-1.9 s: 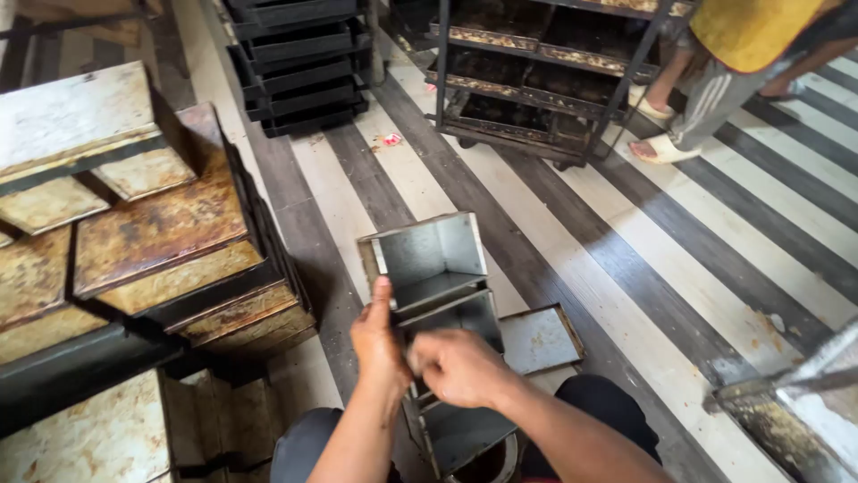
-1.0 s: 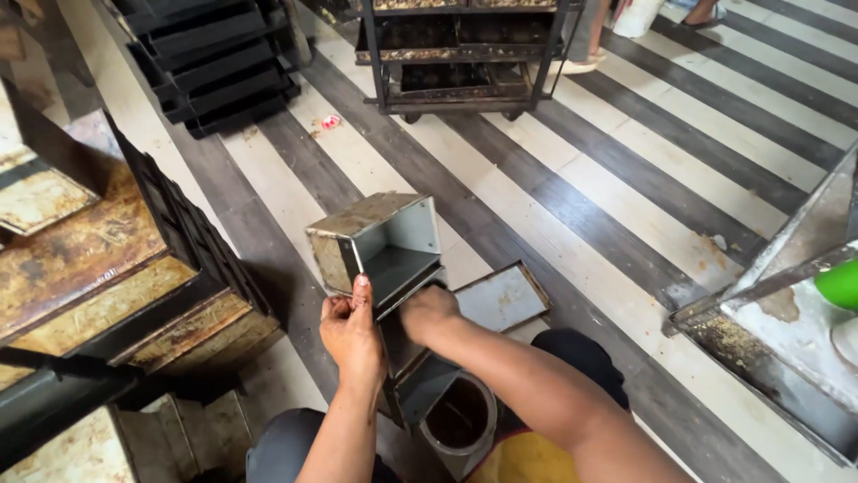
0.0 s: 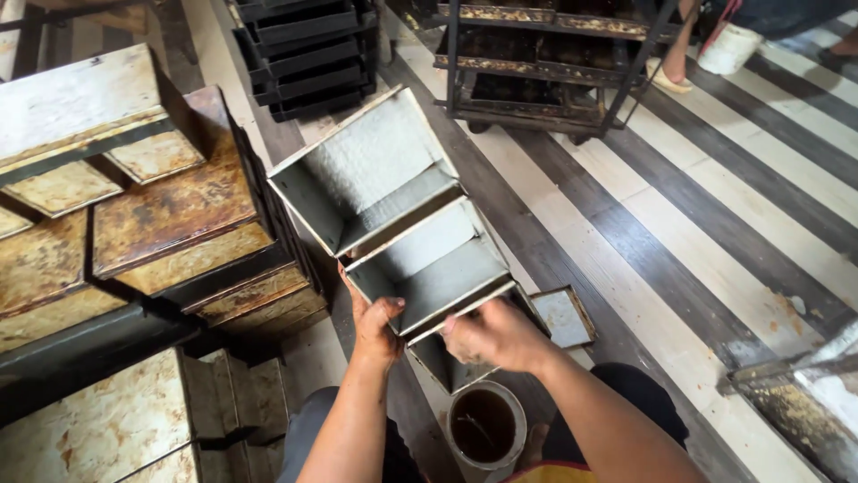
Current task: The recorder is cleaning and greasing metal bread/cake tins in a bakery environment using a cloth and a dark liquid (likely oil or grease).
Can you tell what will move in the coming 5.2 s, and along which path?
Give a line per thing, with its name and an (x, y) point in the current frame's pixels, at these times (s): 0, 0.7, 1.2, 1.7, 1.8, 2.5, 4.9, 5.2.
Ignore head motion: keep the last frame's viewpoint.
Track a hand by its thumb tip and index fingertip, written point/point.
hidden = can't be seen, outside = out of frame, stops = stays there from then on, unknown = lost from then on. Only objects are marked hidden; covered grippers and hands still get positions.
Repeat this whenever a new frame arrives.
three-compartment metal loaf tin: (413, 255) (414, 264) (438, 271) (435, 275) (430, 268) (434, 279) outside outside
small greasy cloth: (453, 329) hidden hidden hidden hidden (435, 387) hidden hidden
left hand: (394, 306)/(348, 258) (398, 296)/(354, 258) (422, 302)/(378, 258) (411, 296)/(372, 257) (412, 295)/(374, 255) (411, 298)/(380, 255) outside outside
right hand: (445, 323)/(453, 333) (445, 384)/(443, 376) (465, 360)/(458, 344) (466, 360)/(461, 354) (461, 358)/(461, 352) (437, 377)/(436, 367) unknown

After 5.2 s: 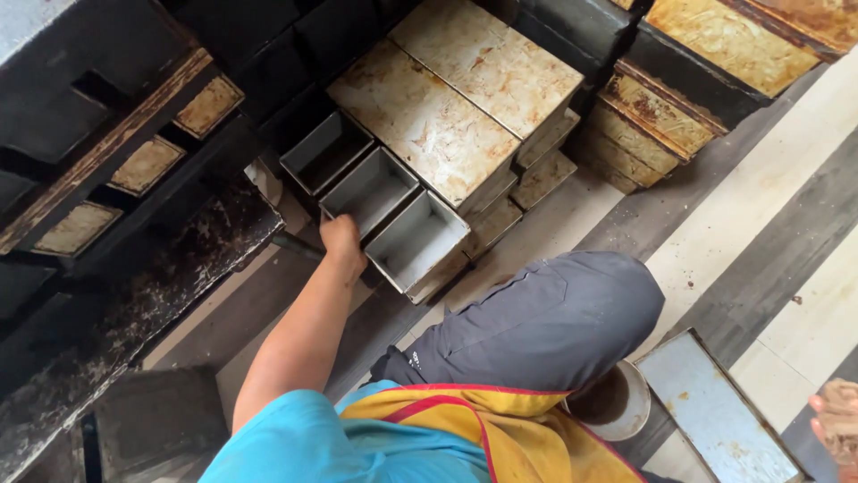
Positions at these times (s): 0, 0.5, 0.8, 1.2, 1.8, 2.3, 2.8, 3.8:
three-compartment metal loaf tin: (371, 199) (369, 189) (355, 188) stops
flat rectangular metal tin lid: (717, 413) (717, 413) (717, 413) (717, 413) (717, 413) (702, 403) outside outside
left hand: (348, 224)/(335, 199) (354, 199)/(334, 192) (295, 133)/(284, 110) (276, 141)/(268, 135) (272, 70)/(259, 64) (273, 159)/(265, 152) (467, 212)/(460, 197) (846, 375)/outside
right hand: (795, 430)/(787, 419) (683, 422)/(681, 412) (660, 409)/(656, 399) (657, 405)/(652, 393) (683, 382)/(680, 386) (646, 446)/(661, 433) (683, 436)/(698, 433) (812, 412)/(848, 368)

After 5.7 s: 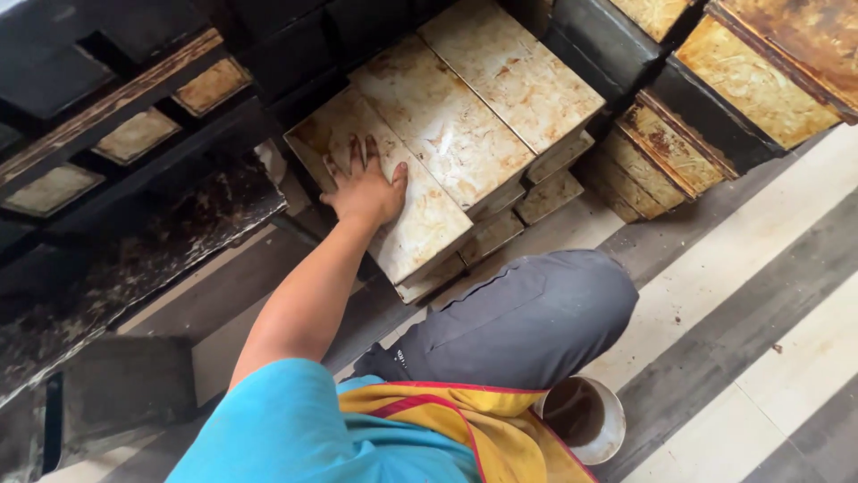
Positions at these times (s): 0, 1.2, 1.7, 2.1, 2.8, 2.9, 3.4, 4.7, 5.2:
flat rectangular metal tin lid: (378, 185) (373, 170) (391, 162) (358, 182) hidden hidden hidden hidden hidden
three-compartment metal loaf tin: hidden hidden hidden hidden outside outside (775, 124) (834, 408) outside
left hand: (405, 164)/(370, 137) (414, 274)/(426, 198) (380, 218)/(357, 215) (374, 234)/(352, 219) outside outside outside (765, 415)/(772, 396) outside

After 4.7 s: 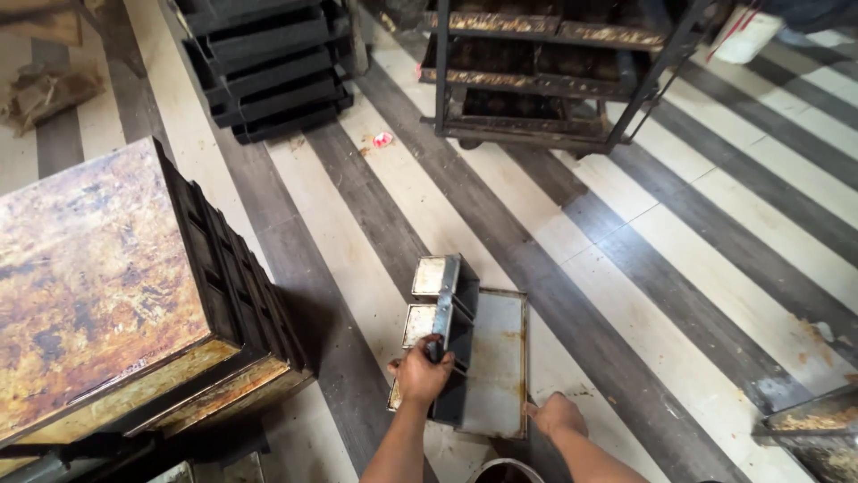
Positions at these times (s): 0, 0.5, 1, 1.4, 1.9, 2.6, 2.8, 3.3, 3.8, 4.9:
three-compartment metal loaf tin: (436, 335) (240, 222) (245, 340) (319, 330) (320, 344) (376, 381) (476, 436) (472, 371) (477, 380) (484, 411)
flat rectangular metal tin lid: (493, 362) outside outside outside outside outside outside hidden hidden hidden
small greasy cloth: hidden hidden hidden hidden hidden (537, 423) (537, 400) (484, 356) hidden hidden
left hand: (452, 352)/(439, 336) (308, 357)/(198, 311) (235, 410)/(205, 393) (311, 379)/(271, 362) (325, 383)/(275, 372) (305, 375)/(317, 379) (423, 406)/(430, 420) (444, 371)/(441, 388) (455, 375)/(445, 384) (472, 397)/(464, 409)

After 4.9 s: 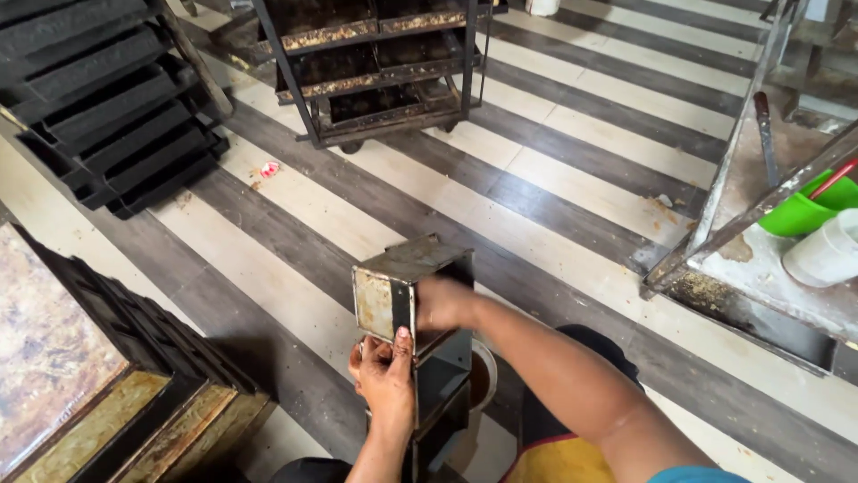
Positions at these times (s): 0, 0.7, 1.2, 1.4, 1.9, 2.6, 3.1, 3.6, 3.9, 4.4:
three-compartment metal loaf tin: (422, 342) (441, 365) (426, 339) (414, 328) (394, 325) (402, 316) (386, 319) (408, 332) (396, 334) (390, 353)
small greasy cloth: hidden (408, 311) (441, 274) (430, 275) hidden hidden (412, 296) (411, 349) (408, 340) (403, 323)
left hand: (408, 332)/(407, 349) (385, 310)/(402, 331) (397, 303)/(405, 328) (398, 306)/(394, 332) (320, 315)/(342, 310) (349, 308)/(368, 326) (305, 316)/(344, 309) (327, 315)/(358, 311) (305, 317)/(344, 313) (304, 324)/(345, 319)
right hand: (405, 320)/(402, 296) (413, 320)/(414, 318) (428, 296)/(432, 273) (413, 296)/(430, 287) (400, 362)/(397, 350) (411, 361)/(396, 336) (418, 329)/(418, 323) (407, 358)/(395, 339) (385, 369)/(368, 357) (399, 345)/(393, 344)

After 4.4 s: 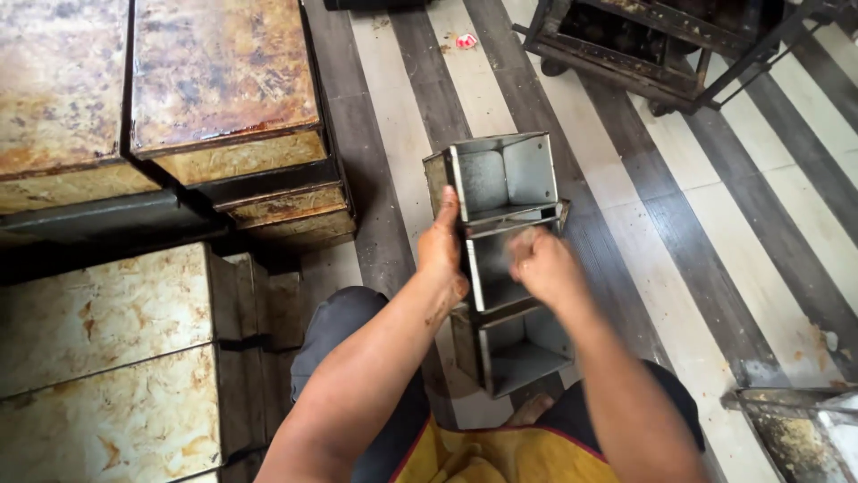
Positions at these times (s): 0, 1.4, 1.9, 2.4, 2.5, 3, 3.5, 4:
three-compartment metal loaf tin: (499, 262) (467, 158) (460, 164) (477, 165) (479, 168) (527, 208) (526, 201) (515, 208)
left hand: (449, 188)/(478, 208) (433, 208)/(405, 178) (420, 213)/(378, 164) (435, 214)/(391, 155) (447, 214)/(403, 148) (509, 228)/(471, 171) (505, 231)/(474, 175) (500, 232)/(465, 180)
right hand: (504, 262)/(497, 258) (546, 280)/(541, 279) (516, 330)/(527, 325) (516, 341)/(520, 336) (515, 344)/(513, 338) (518, 305)/(507, 288) (492, 318)/(488, 315) (503, 315)/(500, 309)

